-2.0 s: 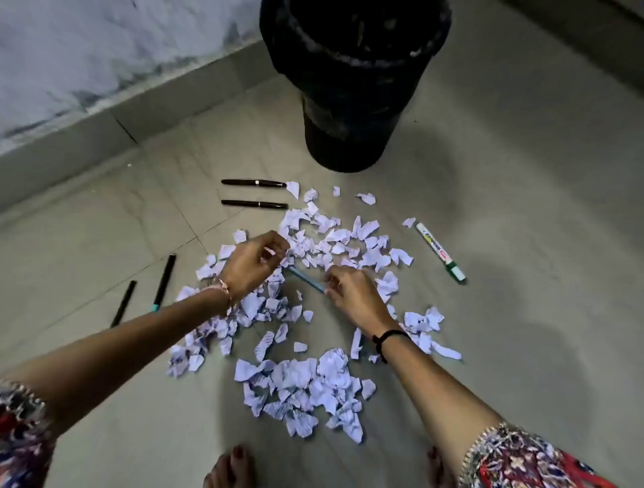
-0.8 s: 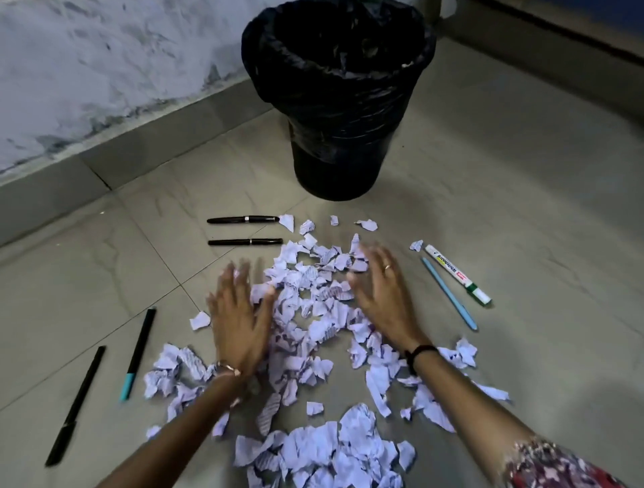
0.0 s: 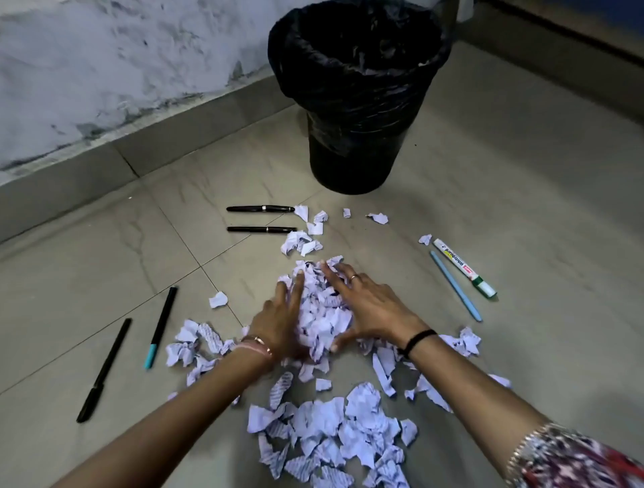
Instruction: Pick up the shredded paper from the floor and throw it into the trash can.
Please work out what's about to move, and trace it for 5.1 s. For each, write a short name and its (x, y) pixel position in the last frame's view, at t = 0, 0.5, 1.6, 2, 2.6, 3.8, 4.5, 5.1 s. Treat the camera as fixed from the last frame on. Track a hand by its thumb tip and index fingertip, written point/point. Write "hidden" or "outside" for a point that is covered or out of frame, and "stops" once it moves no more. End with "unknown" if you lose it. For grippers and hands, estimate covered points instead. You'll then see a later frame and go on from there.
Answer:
shredded white paper: (320, 307) (317, 290) (369, 55) (369, 55) (320, 233) (331, 411) (297, 380) (289, 345)
left hand: (305, 352)/(300, 270) (304, 293)/(303, 276) (365, 19)/outside (308, 188)/(319, 182) (313, 232)/(317, 216) (253, 340)/(227, 308) (265, 355)/(242, 308) (289, 404)/(248, 315)
right hand: (332, 351)/(324, 262) (338, 302)/(329, 282) (396, 4)/outside (363, 173)/(358, 172) (332, 230)/(326, 223) (462, 335)/(460, 322) (311, 348)/(324, 302) (302, 384)/(310, 298)

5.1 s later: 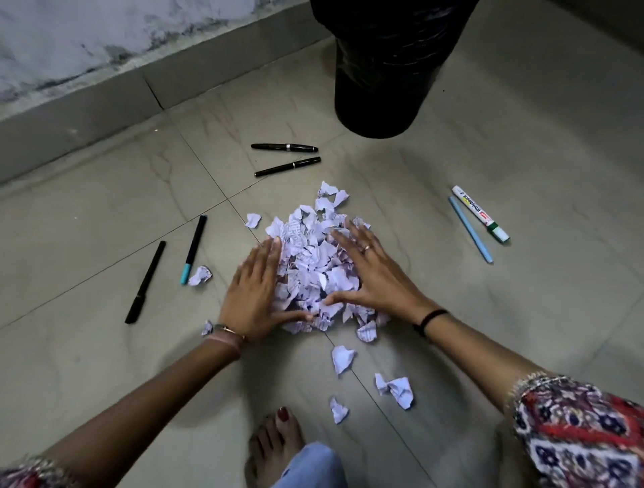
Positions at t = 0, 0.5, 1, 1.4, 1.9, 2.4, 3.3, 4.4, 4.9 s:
shredded white paper: (314, 267) (318, 258) (330, 226) (415, 1) outside (334, 174) (301, 261) (326, 281) (329, 282)
left hand: (314, 315)/(276, 240) (306, 278)/(305, 227) (315, 240)/(315, 219) (374, 43)/(387, 7) outside outside (292, 263)/(284, 231) (330, 351)/(325, 313) (354, 408)/(353, 402)
right hand: (325, 300)/(334, 227) (326, 279)/(313, 231) (348, 241)/(345, 227) (425, 30)/(414, 20) outside outside (303, 255)/(297, 224) (362, 322)/(351, 291) (392, 388)/(378, 380)

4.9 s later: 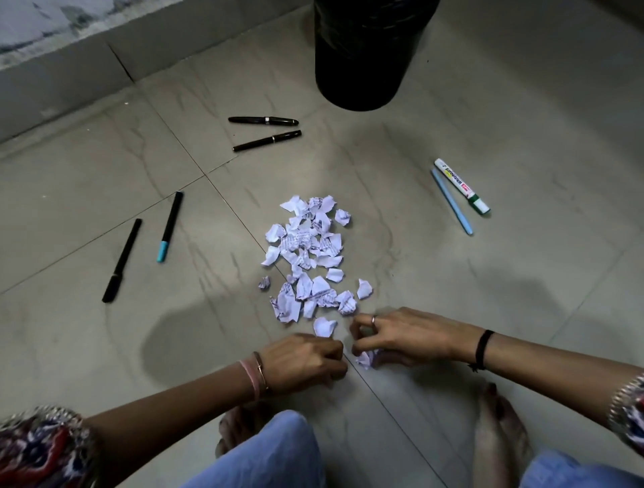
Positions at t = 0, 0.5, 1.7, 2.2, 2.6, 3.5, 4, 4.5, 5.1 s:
shredded white paper: (310, 257) (310, 250) (309, 235) (308, 237) (307, 228) outside outside outside (293, 238)
left hand: (336, 377)/(335, 372) (296, 290)/(298, 281) (288, 266)/(279, 179) (298, 249)/(296, 209) (292, 227)/(293, 219) outside outside (349, 10)/outside (269, 257)/(275, 232)
right hand: (372, 357)/(359, 350) (343, 286)/(338, 264) (337, 259)/(319, 175) (308, 247)/(298, 210) (313, 231)/(315, 222) outside outside (362, 27)/(361, 23) (318, 223)/(310, 221)

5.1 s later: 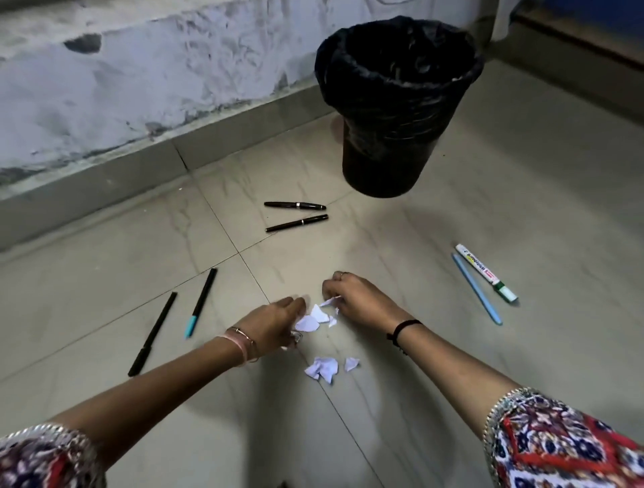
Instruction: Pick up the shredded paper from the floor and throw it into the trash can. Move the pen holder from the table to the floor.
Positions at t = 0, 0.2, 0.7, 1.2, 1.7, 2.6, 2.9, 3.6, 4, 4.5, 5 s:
shredded white paper: (316, 318) (312, 320) (325, 346) (331, 353) (319, 338) (308, 327) (312, 297) (322, 270) (316, 256) (376, 68) (403, 103)
left hand: (291, 339)/(299, 312) (293, 337)/(294, 316) (329, 378)/(315, 318) (327, 352)/(319, 342) (311, 338)/(307, 338) (302, 331)/(296, 332) (311, 304)/(303, 304) (320, 275)/(317, 277) (315, 260)/(310, 263) (391, 55)/(371, 53) (407, 10)/(416, 3)
right hand: (341, 305)/(333, 303) (333, 304)/(312, 300) (344, 332)/(339, 308) (343, 349)/(337, 347) (353, 323)/(353, 327) (361, 325)/(354, 327) (363, 280)/(364, 281) (376, 325)/(366, 323) (376, 285)/(378, 281) (420, 39)/(433, 30) (461, 4)/outside

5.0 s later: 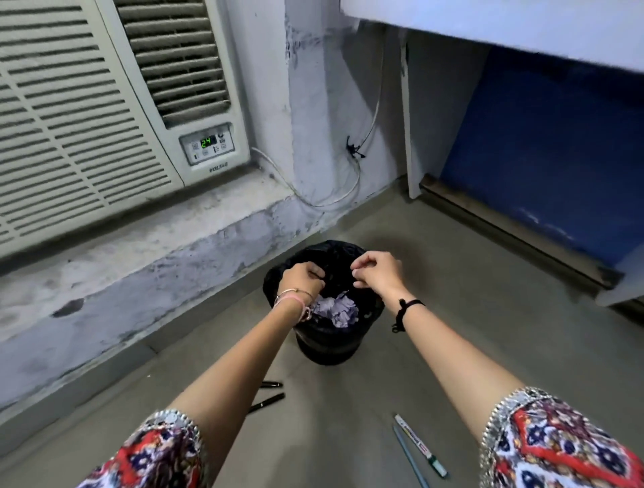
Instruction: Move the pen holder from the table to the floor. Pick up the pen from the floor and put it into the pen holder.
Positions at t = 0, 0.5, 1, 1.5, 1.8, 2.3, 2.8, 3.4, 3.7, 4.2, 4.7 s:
black mesh pen holder: hidden outside outside outside (605, 66) (345, 422) (338, 438) stops
light blue pen: (411, 456) (411, 456) (411, 456) (411, 456) (411, 456) (411, 456) (410, 468) (410, 484) (370, 421) (333, 423) (333, 423)
white marker with green cap: (421, 445) (421, 445) (421, 445) (421, 445) (421, 445) (421, 445) (420, 447) (432, 431) (416, 396) (354, 426) (341, 419)
black pen with silver band: (272, 384) (272, 384) (272, 384) (272, 384) (272, 384) (272, 384) (272, 384) (272, 384) (272, 384) (272, 384) (254, 387)
slim black pen with silver band: (267, 402) (267, 402) (267, 402) (267, 402) (267, 402) (267, 402) (267, 402) (267, 402) (267, 402) (267, 402) (253, 407)
left hand: (321, 284)/(327, 277) outside outside outside (477, 156)/(459, 155) (323, 454)/(318, 427) (351, 479)/(349, 467) outside (374, 436)/(370, 435) (298, 428)/(302, 421) (236, 403)/(240, 393)
right hand: (359, 275)/(353, 271) outside outside outside (607, 134)/(641, 126) (355, 445)/(355, 439) (396, 447)/(397, 436) (448, 456)/(449, 457) (432, 422)/(434, 418) (349, 423)/(349, 410) (279, 419)/(269, 406)

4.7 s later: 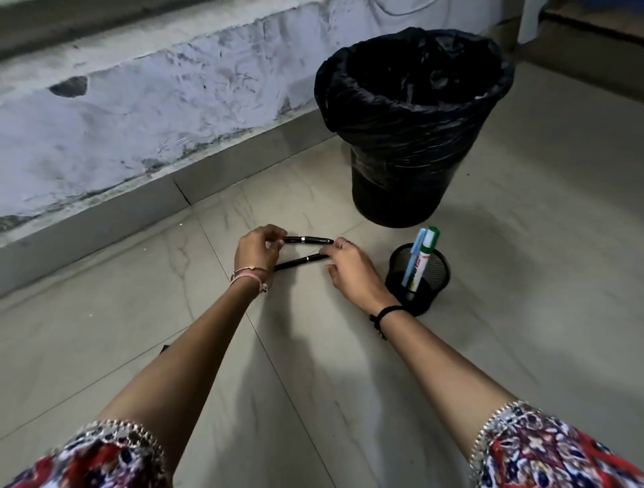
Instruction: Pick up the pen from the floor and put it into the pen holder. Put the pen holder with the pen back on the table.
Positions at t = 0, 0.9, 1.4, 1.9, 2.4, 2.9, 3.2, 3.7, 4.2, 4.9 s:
black mesh pen holder: (417, 279) (417, 279) (417, 279) (417, 279) (417, 279) (417, 279) (417, 279) (414, 287) (453, 147) hidden
light blue pen: (414, 257) (414, 257) (414, 257) (414, 257) (414, 257) (414, 257) (414, 257) (414, 257) (444, 107) hidden
white marker with green cap: (423, 259) (423, 259) (423, 259) (423, 259) (423, 259) (423, 259) (423, 259) (423, 259) (464, 104) hidden
black pen with silver band: (302, 239) (367, 209) (401, 259) (438, 259) (438, 259) hidden hidden hidden hidden hidden
slim black pen with silver band: (301, 261) (438, 218) (440, 246) (435, 270) (435, 270) hidden hidden hidden hidden hidden
long all-black pen: (145, 389) (145, 389) (145, 389) (145, 389) (154, 380) (316, 247) (384, 263) (409, 269) (443, 126) hidden
black pen with teal end: (194, 354) (194, 354) (194, 354) (194, 354) (203, 372) (410, 204) (443, 247) (431, 263) (491, 118) hidden
left hand: (281, 243)/(286, 235) (380, 237)/(373, 230) (411, 271)/(409, 261) (240, 322)/(240, 317) (135, 413)/(124, 413) (294, 258)/(294, 256) (374, 261)/(377, 251) (349, 294)/(354, 282) (366, 163)/(374, 166) unknown
right hand: (334, 264)/(321, 251) (474, 196)/(468, 190) (442, 236)/(439, 228) (270, 305)/(263, 302) (210, 359)/(199, 364) (415, 191)/(421, 189) (449, 239)/(455, 236) (423, 307)/(425, 295) (455, 183)/(475, 176) unknown

